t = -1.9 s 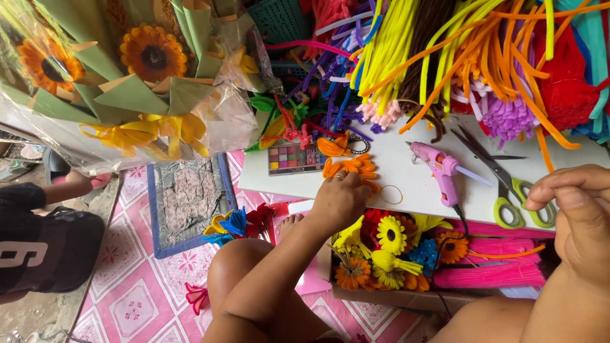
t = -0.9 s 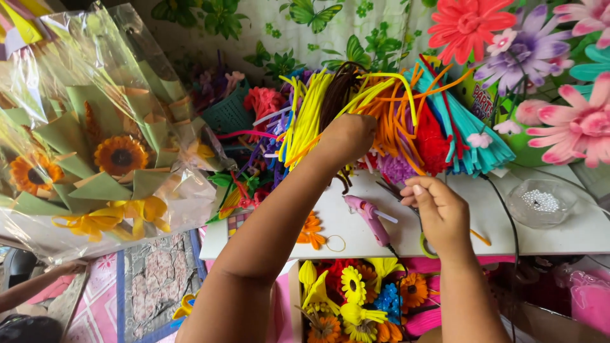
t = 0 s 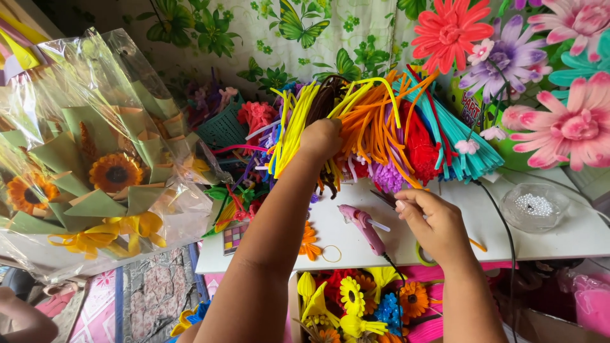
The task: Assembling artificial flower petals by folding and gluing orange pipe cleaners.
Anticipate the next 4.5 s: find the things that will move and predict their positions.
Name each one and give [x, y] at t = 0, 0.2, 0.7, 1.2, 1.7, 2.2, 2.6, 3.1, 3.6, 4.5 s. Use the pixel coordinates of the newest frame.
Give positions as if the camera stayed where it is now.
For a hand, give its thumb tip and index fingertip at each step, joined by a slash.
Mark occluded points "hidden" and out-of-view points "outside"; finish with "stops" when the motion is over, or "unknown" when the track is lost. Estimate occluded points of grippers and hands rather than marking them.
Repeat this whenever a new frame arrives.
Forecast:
orange pipe cleaner: hidden hidden [359, 169] [305, 240] [333, 198] [330, 156] [316, 173] [302, 199] [298, 195] [294, 248]
left hand: [338, 140]/[338, 129] [339, 133]/[340, 127] [317, 195]/[316, 195] [221, 276]/[232, 256] [232, 233]/[233, 227] [328, 231]/[326, 232] [338, 233]/[335, 237] [345, 239]/[341, 235] [335, 236]/[334, 235] [250, 236]/[253, 224]
right hand: [401, 203]/[395, 197] [403, 203]/[397, 197] [351, 222]/[352, 194] [391, 229]/[373, 210] [444, 201]/[450, 194] [366, 221]/[365, 216] [355, 239]/[354, 238] [352, 244]/[349, 241] [349, 250]/[347, 251] [351, 275]/[348, 281]

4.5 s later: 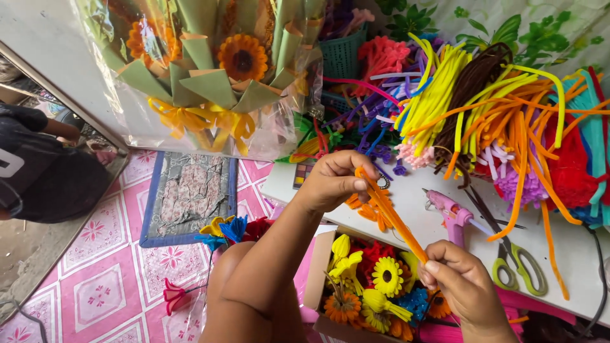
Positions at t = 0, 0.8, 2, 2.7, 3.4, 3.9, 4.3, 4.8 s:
orange pipe cleaner: [392, 215] [397, 220] [414, 222] [409, 206] [410, 209] [412, 210] [410, 210] [420, 229]
pink hot glue gun: [451, 212] [451, 212] [452, 213] [484, 237] [482, 242] [486, 236] [454, 213] [448, 203]
left hand: [363, 185]/[370, 175] [360, 179]/[366, 177] [403, 225]/[405, 237] [399, 209]/[401, 223] [401, 212]/[404, 227] [399, 213]/[404, 228] [398, 213]/[400, 228] [407, 230]/[406, 245]
right hand: [431, 265]/[424, 268] [440, 264]/[430, 264] [443, 234]/[460, 232] [475, 253]/[469, 225] [486, 257]/[474, 242] [490, 253]/[482, 235] [442, 231]/[454, 228] [467, 260]/[466, 254]

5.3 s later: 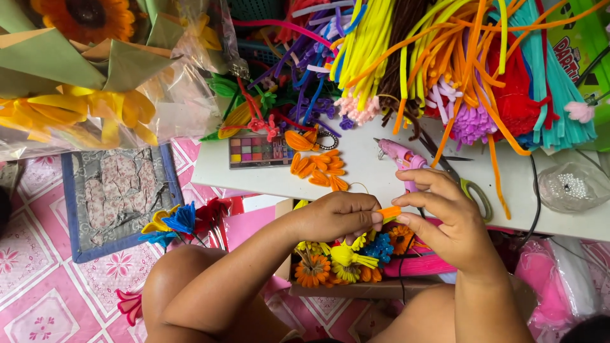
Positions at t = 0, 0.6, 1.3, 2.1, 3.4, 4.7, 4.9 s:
orange pipe cleaner: [388, 213] [355, 243] [339, 218] [300, 179] [338, 212] [317, 182] [311, 181]
pink hot glue gun: [405, 158] [405, 158] [409, 158] [449, 184] [392, 225] [394, 163] [384, 168]
left hand: [376, 217]/[375, 231] [377, 217]/[378, 218] [360, 195]/[359, 195] [305, 145]/[305, 143] [360, 176]/[356, 180] [318, 140]/[316, 141] [311, 138]/[309, 136]
right hand: [402, 221]/[396, 205] [395, 212]/[392, 208] [416, 191]/[433, 197] [459, 204]/[436, 181] [419, 226]/[424, 210] [393, 176]/[397, 174] [460, 191]/[455, 196]

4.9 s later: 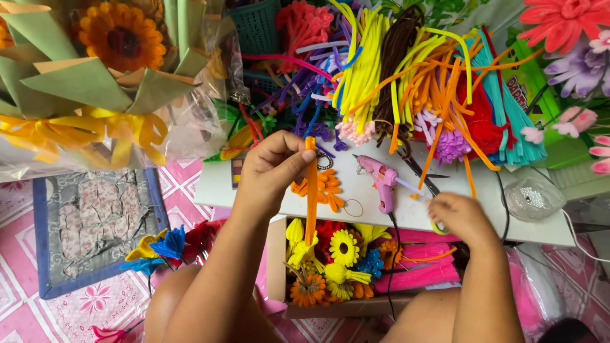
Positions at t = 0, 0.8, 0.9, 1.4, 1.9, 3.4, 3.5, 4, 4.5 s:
orange pipe cleaner: [312, 192] [333, 204] [337, 199] [348, 207] [373, 212] [374, 260] [373, 262] [395, 235] [380, 213]
left hand: [312, 154]/[309, 153] [327, 156]/[324, 161] [326, 153]/[325, 157] [346, 171]/[345, 174] [369, 199]/[365, 202] [387, 246]/[388, 245] [388, 246]/[392, 244] [382, 238]/[381, 235] [366, 217]/[371, 181]
right hand: [432, 206]/[428, 211] [459, 142]/[466, 125] [389, 217]/[388, 204] [365, 241]/[365, 227] [382, 202]/[387, 205] [408, 251]/[402, 247] [407, 249]/[403, 245] [419, 235]/[409, 226] [415, 225]/[411, 225]

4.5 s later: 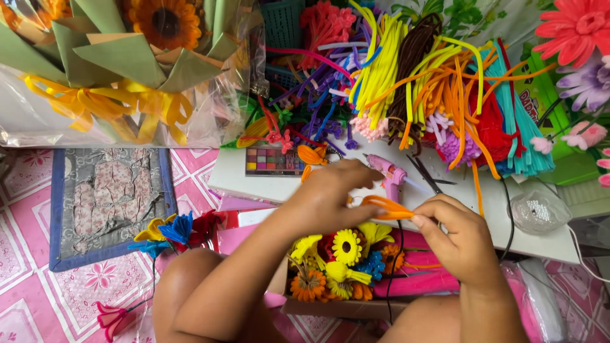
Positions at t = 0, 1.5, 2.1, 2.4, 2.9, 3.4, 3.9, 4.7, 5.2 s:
orange pipe cleaner: [387, 208] [376, 215] [377, 202] [378, 207] [372, 193] [347, 171] stops
pink hot glue gun: [389, 172] [389, 172] [389, 172] [389, 172] [389, 172] [375, 176] [425, 225] [424, 228] [407, 186]
left hand: [374, 210]/[380, 176] [374, 211]/[374, 208] [380, 220]/[385, 214] [378, 224]/[380, 219] [373, 215]/[379, 209] [352, 192]/[351, 183] [348, 188]/[351, 181] stops
right hand: [419, 221]/[416, 221] [390, 236]/[382, 238] [395, 231]/[388, 231] [396, 236]/[383, 229] [385, 229]/[383, 237] [358, 197]/[371, 196] [417, 243]/[410, 227] [417, 245]/[413, 232] [390, 190]/[390, 181]

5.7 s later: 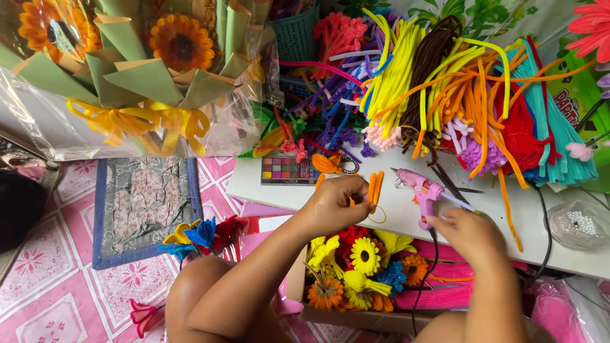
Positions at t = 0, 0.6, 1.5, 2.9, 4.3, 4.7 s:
orange pipe cleaner: [375, 190] [401, 223] [395, 210] [404, 204] [418, 208] [415, 198]
left hand: [369, 206]/[366, 205] [384, 233]/[382, 226] [387, 220]/[382, 218] [403, 221]/[399, 220] [405, 226]/[403, 224] [397, 211]/[398, 210]
right hand: [432, 219]/[446, 220] [415, 222]/[410, 219] [407, 229]/[403, 228] [409, 230]/[405, 221] [414, 229]/[410, 234] [408, 237]/[403, 217]

